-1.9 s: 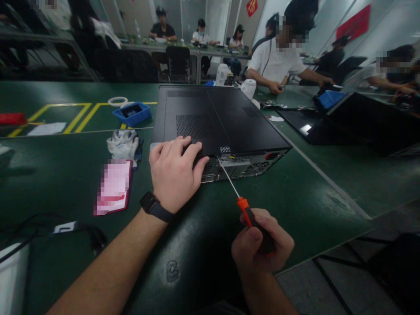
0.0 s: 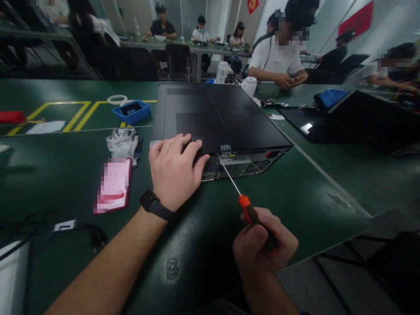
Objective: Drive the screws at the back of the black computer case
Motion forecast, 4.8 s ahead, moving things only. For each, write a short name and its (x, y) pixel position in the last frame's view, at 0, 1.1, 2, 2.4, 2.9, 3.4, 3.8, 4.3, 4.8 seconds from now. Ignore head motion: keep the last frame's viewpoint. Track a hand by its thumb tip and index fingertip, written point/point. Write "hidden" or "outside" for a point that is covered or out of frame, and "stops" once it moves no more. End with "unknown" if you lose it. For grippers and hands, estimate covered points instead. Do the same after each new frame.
right hand: (251, 225)/(263, 218) (253, 226)/(262, 216) (251, 229)/(263, 216) (252, 231)/(264, 217) (250, 231)/(262, 216) (252, 231)/(264, 216) (254, 226)/(265, 215) (254, 227)/(266, 214) (258, 228)/(271, 215)

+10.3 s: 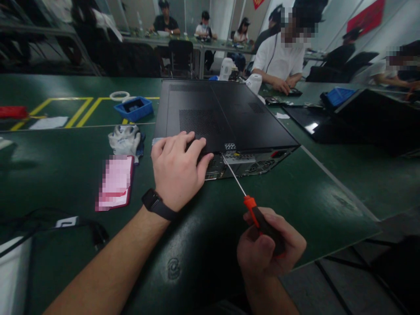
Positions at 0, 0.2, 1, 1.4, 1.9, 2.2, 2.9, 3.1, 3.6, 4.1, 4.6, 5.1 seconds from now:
right hand: (260, 234)/(272, 218) (257, 231)/(270, 219) (250, 227)/(264, 216) (262, 225)/(275, 219) (261, 226)/(271, 218) (258, 228)/(272, 218) (262, 227)/(271, 219) (264, 231)/(271, 218) (263, 228)/(271, 218) (262, 229)/(269, 218) stops

